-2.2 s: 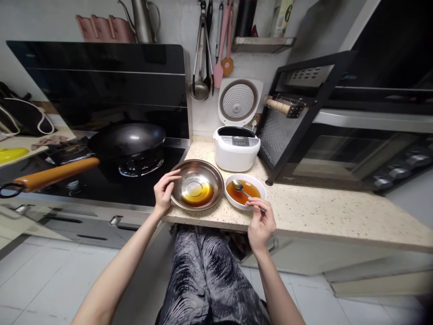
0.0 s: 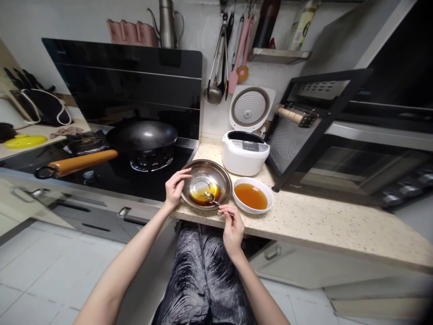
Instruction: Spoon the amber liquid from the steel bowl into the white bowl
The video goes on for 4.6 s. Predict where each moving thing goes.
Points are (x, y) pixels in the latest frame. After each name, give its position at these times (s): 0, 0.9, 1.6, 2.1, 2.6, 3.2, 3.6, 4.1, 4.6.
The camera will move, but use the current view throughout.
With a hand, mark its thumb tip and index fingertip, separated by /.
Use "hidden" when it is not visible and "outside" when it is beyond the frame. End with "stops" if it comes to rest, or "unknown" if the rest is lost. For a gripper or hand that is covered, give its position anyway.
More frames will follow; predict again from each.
small metal spoon: (217, 203) (222, 199) (239, 192) (255, 197) (251, 197) (254, 197) (220, 202) (217, 203) (215, 202)
right hand: (228, 211)/(221, 213) (234, 210)/(228, 211) (254, 204)/(247, 204) (261, 210)/(255, 208) (251, 219)/(241, 213) (257, 217)/(251, 212) (233, 210)/(226, 212) (229, 209)/(223, 212) (227, 209)/(221, 210)

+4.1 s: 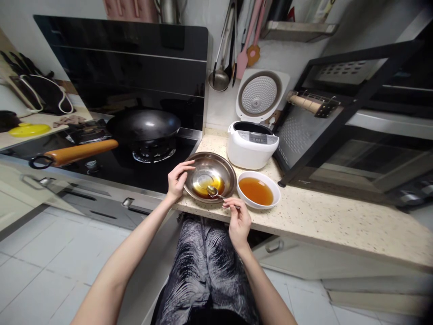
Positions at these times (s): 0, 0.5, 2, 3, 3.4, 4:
small metal spoon: (221, 197) (219, 196) (243, 187) (254, 191) (255, 192) (223, 195)
right hand: (233, 204)/(227, 207) (231, 204)/(224, 204) (260, 198)/(253, 198) (250, 216)/(242, 211) (263, 211)/(257, 208) (234, 204)/(227, 207)

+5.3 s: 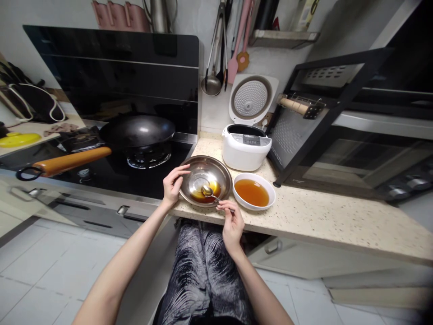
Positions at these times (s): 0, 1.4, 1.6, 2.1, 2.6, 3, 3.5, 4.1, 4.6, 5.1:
small metal spoon: (215, 198) (253, 193) (255, 195) (251, 195) (247, 195) (220, 197) (219, 199) (217, 198) (220, 197) (230, 192)
right hand: (227, 207)/(221, 210) (265, 206)/(258, 205) (262, 208)/(255, 207) (252, 220)/(241, 217) (256, 216)/(250, 213) (232, 207)/(225, 209) (229, 206)/(223, 209) (229, 206)/(222, 208) (232, 208)/(225, 210) (245, 205)/(238, 205)

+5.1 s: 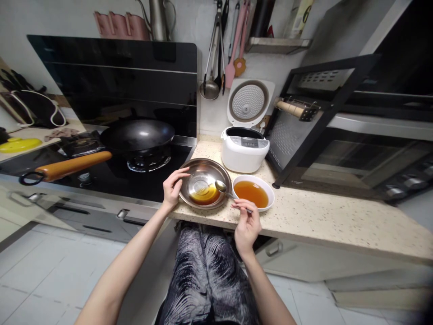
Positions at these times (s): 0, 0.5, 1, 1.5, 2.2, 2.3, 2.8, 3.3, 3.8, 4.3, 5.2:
small metal spoon: (229, 194) (255, 193) (250, 194) (252, 197) (219, 201) (220, 201) (218, 200) (217, 200) (224, 198) (247, 192) (253, 194)
right hand: (244, 206)/(237, 207) (264, 208)/(258, 206) (253, 219)/(243, 213) (263, 215)/(257, 212) (231, 208)/(225, 211) (231, 208)/(225, 211) (231, 207)/(225, 211) (233, 208)/(227, 211) (241, 207)/(235, 209) (266, 204)/(260, 204) (255, 220)/(243, 215)

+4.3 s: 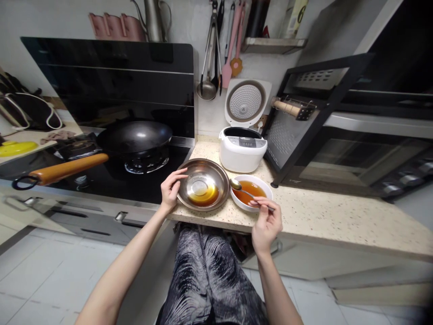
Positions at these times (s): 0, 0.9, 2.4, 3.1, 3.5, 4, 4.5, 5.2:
small metal spoon: (246, 192) (252, 194) (217, 203) (213, 201) (217, 201) (221, 197) (225, 197) (255, 193)
right hand: (264, 203)/(258, 204) (254, 220)/(242, 215) (228, 209)/(221, 212) (228, 209)/(222, 211) (232, 209)/(226, 210) (237, 206)/(231, 208) (242, 206)/(235, 209) (268, 204)/(259, 204)

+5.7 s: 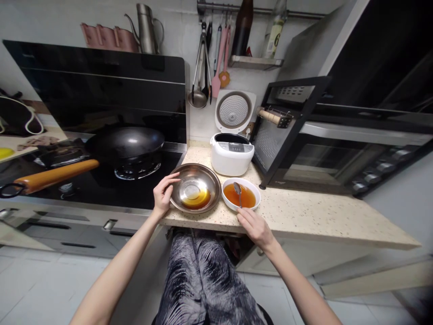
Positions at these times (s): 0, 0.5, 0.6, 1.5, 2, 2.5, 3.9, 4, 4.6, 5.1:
small metal spoon: (239, 198) (236, 198) (220, 200) (208, 205) (207, 204) (207, 206) (221, 195) (226, 194) (241, 196) (237, 197)
right hand: (240, 221)/(232, 220) (246, 213)/(240, 212) (233, 212)/(226, 213) (219, 213)/(213, 216) (219, 213)/(213, 216) (222, 213)/(216, 216) (239, 202)/(234, 204) (244, 201)/(238, 203) (252, 207)/(246, 208) (242, 217)/(233, 214)

